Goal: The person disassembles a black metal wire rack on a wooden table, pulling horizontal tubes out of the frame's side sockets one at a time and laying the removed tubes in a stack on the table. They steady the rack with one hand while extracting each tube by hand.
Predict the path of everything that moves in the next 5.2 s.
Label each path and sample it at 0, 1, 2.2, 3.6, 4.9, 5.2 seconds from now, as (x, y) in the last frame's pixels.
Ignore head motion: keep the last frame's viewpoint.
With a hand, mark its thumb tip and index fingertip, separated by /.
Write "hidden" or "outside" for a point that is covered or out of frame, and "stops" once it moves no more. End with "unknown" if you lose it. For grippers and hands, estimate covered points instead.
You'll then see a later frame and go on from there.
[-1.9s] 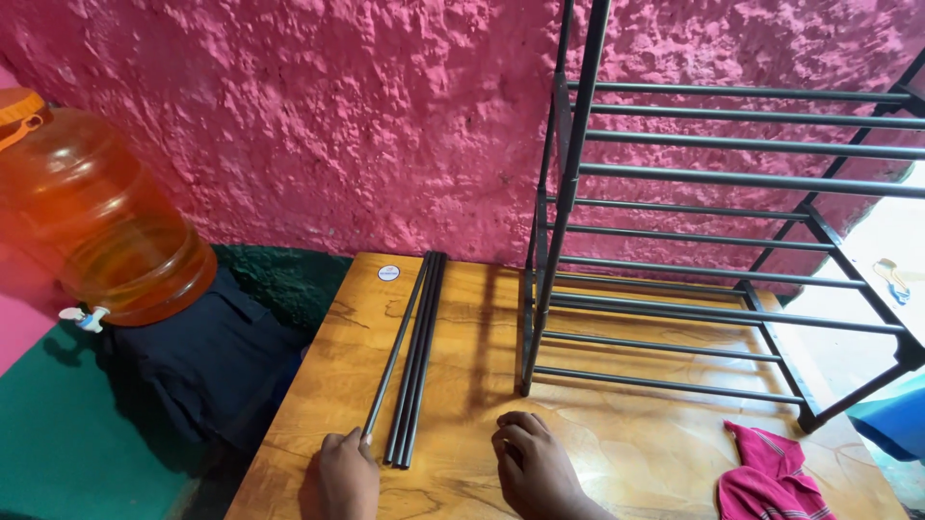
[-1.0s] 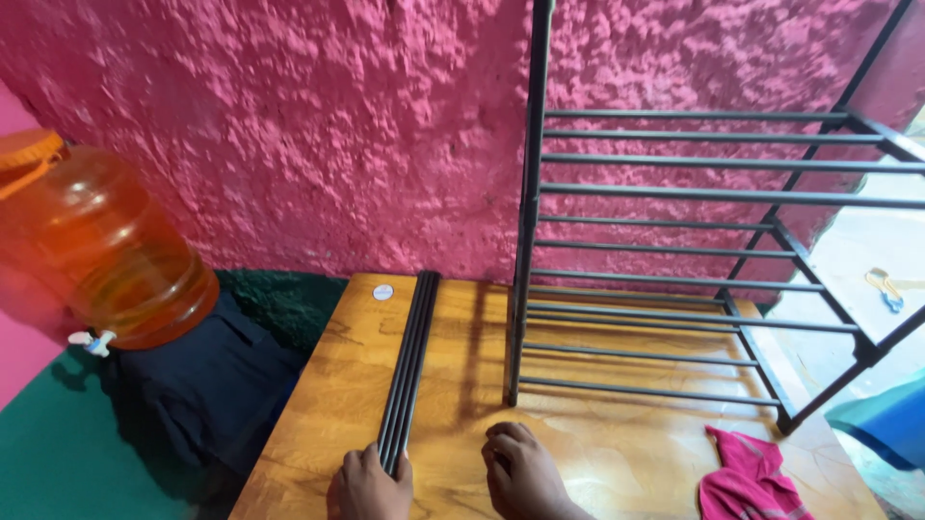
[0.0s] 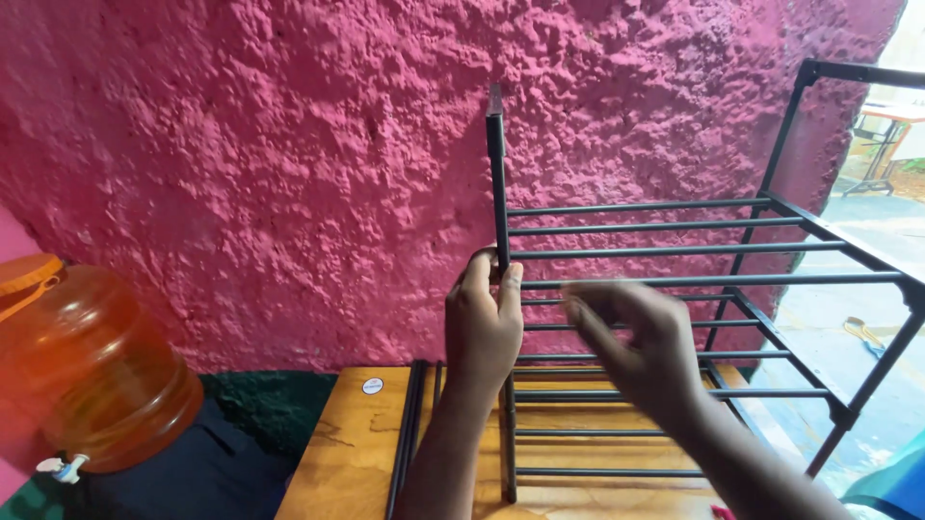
black plastic side bracket with holes: (494, 113) (493, 80) (457, 93) (457, 93) outside (581, 488)
left hand: (516, 268)/(507, 261) (511, 262)/(508, 246) (501, 266)/(501, 250) (508, 263)/(505, 249) (523, 486)/(520, 471) outside
right hand: (569, 312)/(569, 297) (483, 94)/(503, 84) (531, 77)/(529, 80) (490, 99)/(497, 70) outside outside/(594, 508)

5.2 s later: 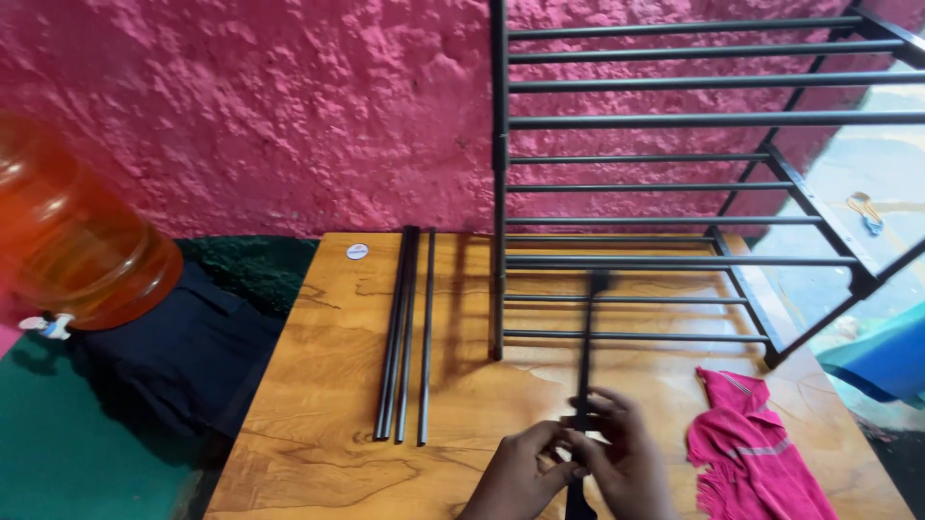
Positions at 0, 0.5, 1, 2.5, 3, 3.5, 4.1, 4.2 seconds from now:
black plastic side bracket with holes: (585, 378) (469, 389) (452, 345) (432, 293) stops
left hand: (570, 464)/(565, 436) (449, 435)/(433, 412) (415, 408)/(376, 377) (405, 410)/(369, 379) (451, 385)/(423, 362) (733, 199)/(765, 103) (688, 205)/(712, 119) (687, 206)/(713, 120)
right hand: (579, 439)/(595, 395) (468, 403)/(476, 382) (456, 388)/(466, 344) (426, 384)/(445, 341) (544, 447)/(533, 427) outside outside outside

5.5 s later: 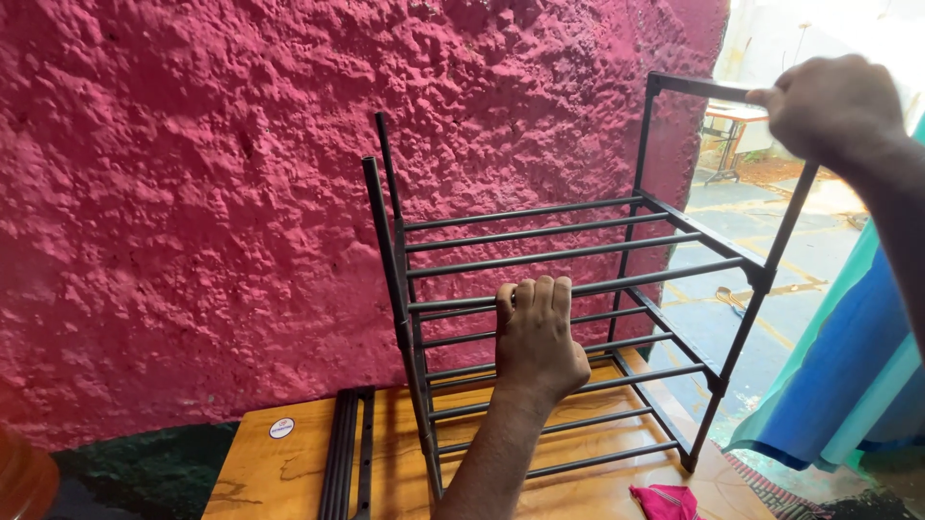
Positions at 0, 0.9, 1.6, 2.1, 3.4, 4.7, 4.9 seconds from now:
bundle of black metal tubes: (340, 465) (340, 465) (340, 465) (340, 465) (340, 465) (329, 492) (327, 503)
black plastic side bracket with holes: (366, 455) (366, 455) (366, 455) (366, 455) (366, 455) (329, 450) (319, 448)
black plastic side bracket with holes: (737, 94) (588, 150) (355, 489) (378, 452) (363, 433) stops
left hand: (562, 341)/(561, 279) (585, 345)/(564, 294) outside outside outside outside outside
right hand: (757, 95)/(781, 108) (706, 253)/(683, 277) outside (367, 519)/(387, 519) (362, 487)/(383, 474) (343, 501)/(382, 481) (348, 497)/(380, 481)

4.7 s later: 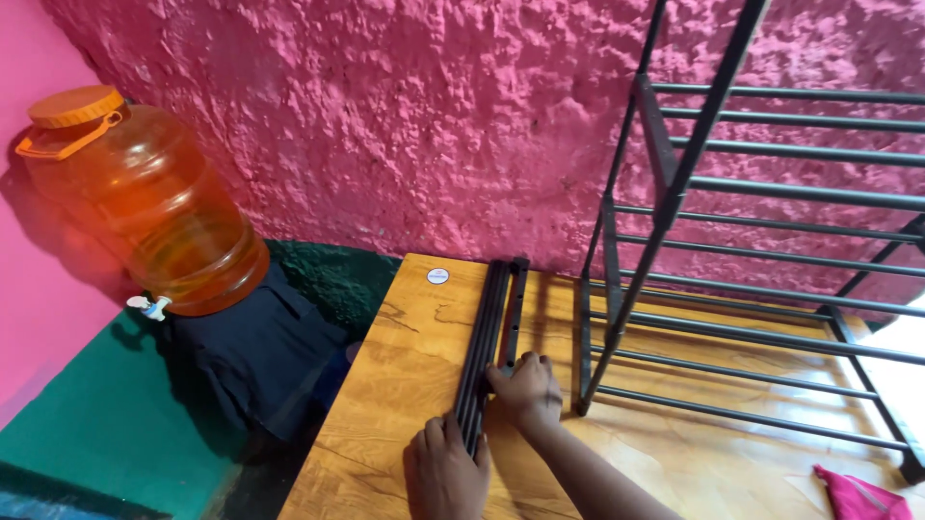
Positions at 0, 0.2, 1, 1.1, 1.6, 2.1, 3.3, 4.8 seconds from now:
bundle of black metal tubes: (481, 358) (473, 366) (439, 395) (441, 400) (464, 383) (459, 374) (459, 348) (462, 354)
black plastic side bracket with holes: (510, 321) (509, 317) (465, 284) (461, 284) (449, 249) stops
black plastic side bracket with holes: (515, 318) (514, 315) (444, 318) (446, 316) (450, 283) (474, 272) (464, 276) (511, 340)
left hand: (484, 438)/(450, 413) (472, 456)/(440, 429) (436, 470)/(405, 448) (435, 471)/(405, 448) (429, 464)/(399, 440) (428, 456)/(400, 431) (454, 452)/(422, 419) (458, 459)/(449, 417)
right hand: (489, 370)/(525, 365) (493, 369)/(522, 364) (515, 337)/(514, 331) (522, 325)/(518, 322) (501, 286)/(511, 269) (522, 304)/(532, 296) (509, 311)/(518, 302) (475, 415)/(524, 372)

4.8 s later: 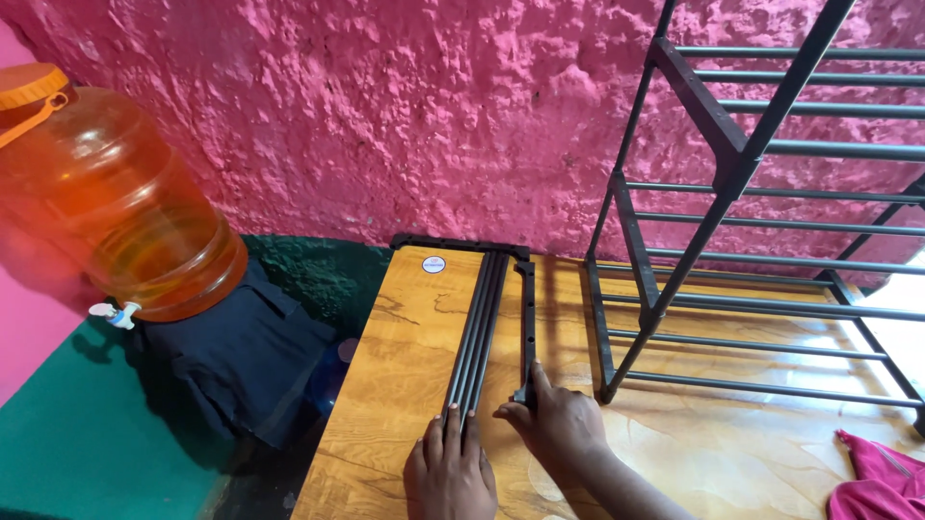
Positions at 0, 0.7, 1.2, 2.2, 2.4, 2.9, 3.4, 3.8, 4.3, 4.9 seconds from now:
bundle of black metal tubes: (477, 347) (489, 357) (497, 369) (503, 368) (504, 369) (508, 375) (508, 369) (515, 375) (526, 383) (520, 378)
black plastic side bracket with holes: (529, 329) (526, 328) (527, 326) (538, 315) (540, 314) (547, 317) (553, 317) (562, 319) (569, 326) (575, 331)
left hand: (480, 457)/(467, 414) (492, 437)/(455, 391) (504, 447)/(475, 395) (516, 447)/(490, 393) (518, 447)/(490, 390) (538, 518)/(490, 409) (529, 517)/(474, 422) outside/(477, 423) (536, 513)/(479, 419) (519, 487)/(471, 423)
right hand: (497, 410)/(542, 362) (505, 409)/(519, 381) (504, 404)/(546, 366) (525, 386)/(534, 365) (529, 387)/(538, 363) (537, 395)/(547, 377) (544, 387)/(552, 362) (542, 391)/(552, 358) (543, 408)/(536, 379) (541, 402)/(551, 387)

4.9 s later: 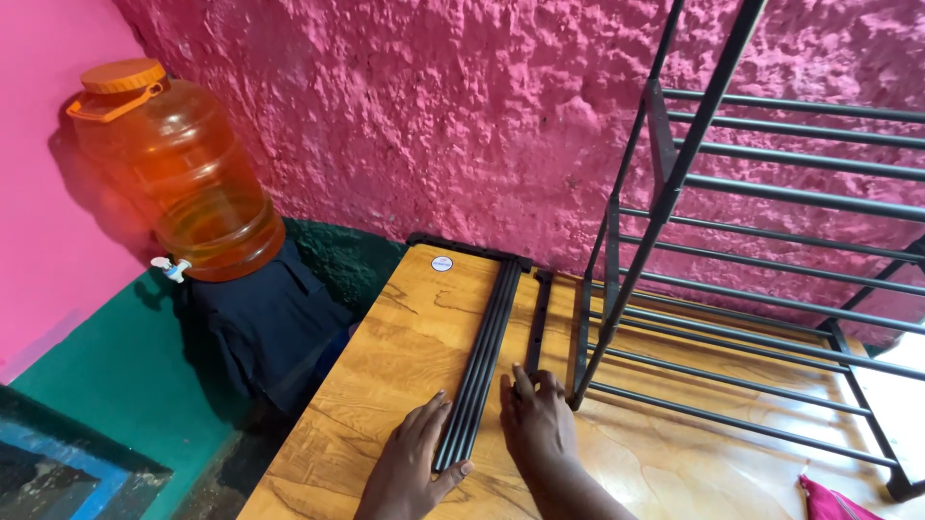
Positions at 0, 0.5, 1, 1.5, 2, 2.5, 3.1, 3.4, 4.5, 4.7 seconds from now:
black plastic side bracket with holes: (539, 328) (533, 332) (527, 329) (514, 325) (511, 325) (510, 327) (523, 324) stops
left hand: (470, 461)/(441, 401) (468, 459)/(440, 408) (470, 463)/(444, 403) (468, 470)/(446, 406) (468, 475)/(448, 408) (470, 477)/(448, 408) (443, 420)/(424, 399) (564, 369)/(548, 346) (667, 181)/(678, 162) (666, 182)/(673, 163)
right hand: (508, 393)/(520, 383) (518, 398)/(526, 383) (505, 398)/(514, 378) (505, 397)/(507, 374) (503, 397)/(506, 374) (493, 400)/(509, 365) (521, 444)/(532, 400) (607, 444)/(607, 433) (671, 153)/(681, 154) (675, 157)/(686, 159)

